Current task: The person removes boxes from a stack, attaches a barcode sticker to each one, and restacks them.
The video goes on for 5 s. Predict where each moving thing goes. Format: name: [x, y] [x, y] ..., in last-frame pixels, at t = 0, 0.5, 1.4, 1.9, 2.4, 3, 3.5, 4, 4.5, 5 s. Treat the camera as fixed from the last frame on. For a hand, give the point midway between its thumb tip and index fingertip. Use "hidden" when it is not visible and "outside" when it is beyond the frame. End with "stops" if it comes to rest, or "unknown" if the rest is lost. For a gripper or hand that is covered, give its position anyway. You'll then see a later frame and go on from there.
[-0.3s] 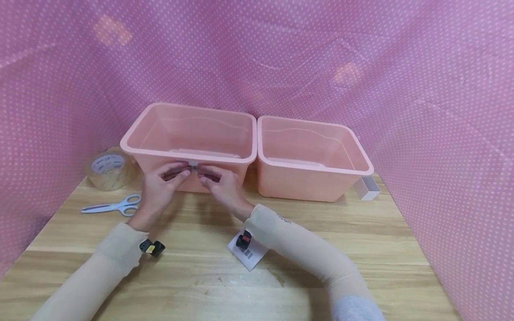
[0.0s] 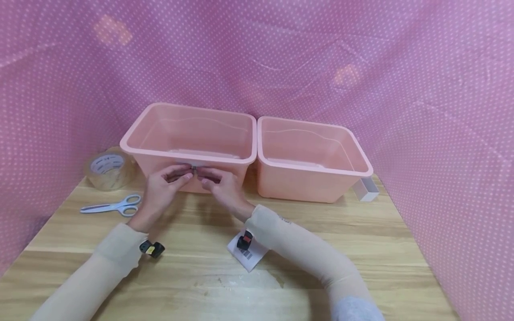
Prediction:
white barcode sticker: [245, 252] [245, 252] [245, 252] [248, 236] [245, 227] [247, 224] [249, 219] [252, 216] stops
white sticker backing paper: [251, 250] [251, 250] [255, 245] [257, 237] [254, 226] [254, 222] [255, 218] stops
left hand: [188, 169] [194, 174] [236, 208] [245, 217] [245, 214] [245, 211] [245, 207] stops
right hand: [196, 174] [205, 184] [241, 230] [250, 222] [250, 207] [250, 203] [247, 202] [247, 201] [246, 204] [246, 206]

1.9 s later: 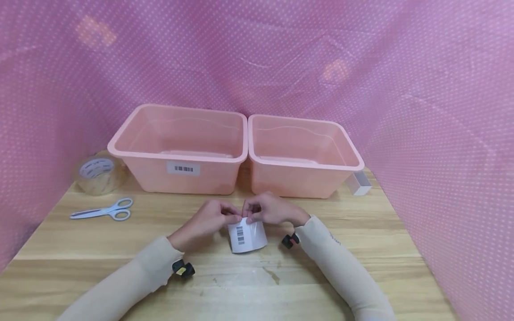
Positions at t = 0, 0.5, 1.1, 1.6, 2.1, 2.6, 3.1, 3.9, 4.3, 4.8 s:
white barcode sticker: [240, 235] [237, 226] [239, 223] [240, 218] [243, 214] [245, 216] [245, 217] [244, 214] [245, 215] [249, 213]
white sticker backing paper: [248, 235] [245, 225] [245, 221] [246, 217] [241, 214] [242, 217] [242, 218] [238, 210] stops
left hand: [237, 216] [237, 213] [238, 210] [237, 206] [235, 201] [235, 202] [235, 204] [232, 207] stops
right hand: [242, 221] [243, 206] [242, 202] [239, 201] [238, 200] [238, 203] [238, 205] [240, 206] [242, 206] [248, 205]

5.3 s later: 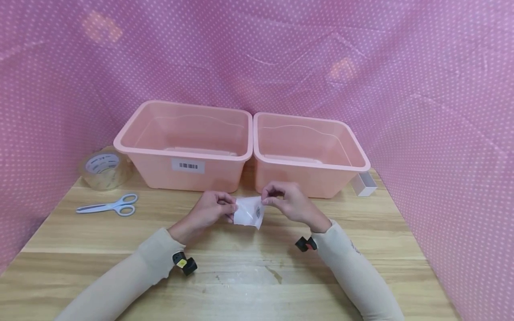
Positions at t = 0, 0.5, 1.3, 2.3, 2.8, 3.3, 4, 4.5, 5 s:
white barcode sticker: [258, 211] [263, 211] [263, 209] [256, 205] [252, 195] [250, 195] [274, 186] [298, 180] [307, 178]
white sticker backing paper: [247, 211] [246, 215] [248, 232] [247, 239] [256, 241] stops
left hand: [234, 207] [234, 208] [235, 223] [232, 225] [244, 207] [239, 200] [259, 186] [283, 179] [292, 182]
right hand: [259, 201] [264, 200] [268, 196] [266, 194] [265, 193] [262, 191] [286, 188] [307, 181] [316, 179]

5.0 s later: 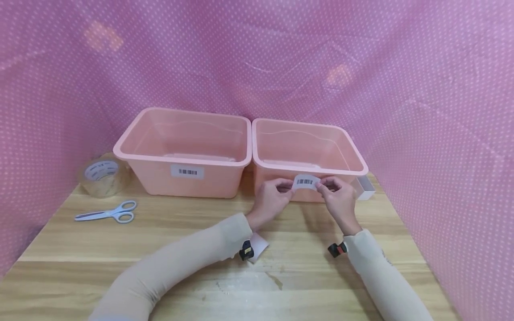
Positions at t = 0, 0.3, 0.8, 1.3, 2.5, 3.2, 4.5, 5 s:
left hand: [291, 187] [290, 187] [295, 187] [301, 190] [299, 189] [298, 187] [264, 177] [215, 157]
right hand: [315, 184] [316, 183] [319, 181] [319, 182] [310, 180] [312, 179] [308, 177] [321, 167]

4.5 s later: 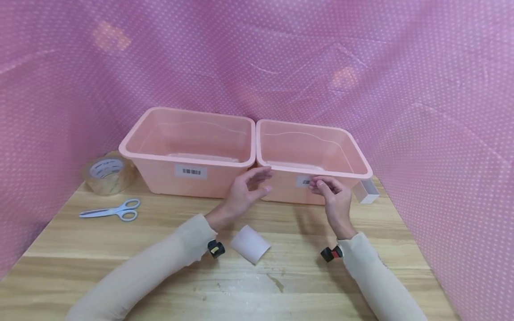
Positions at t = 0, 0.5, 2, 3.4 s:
left hand: [268, 178] [220, 159] [127, 144] unknown
right hand: [312, 179] [324, 169] [354, 161] unknown

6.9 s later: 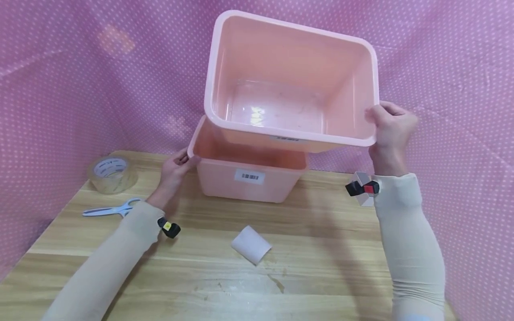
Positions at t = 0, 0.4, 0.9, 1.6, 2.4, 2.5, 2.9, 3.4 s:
pink plastic bin: [248, 165] [255, 165] [263, 172] [267, 184] stops
pink plastic bin: [290, 88] [280, 92] [276, 103] [276, 119] [277, 132] [277, 133] [275, 134] [270, 142]
left hand: [193, 151] [201, 150] [209, 157] [209, 163] stops
right hand: [364, 106] [353, 108] [348, 115] [345, 126] [336, 135] [336, 136] [332, 137] [324, 142]

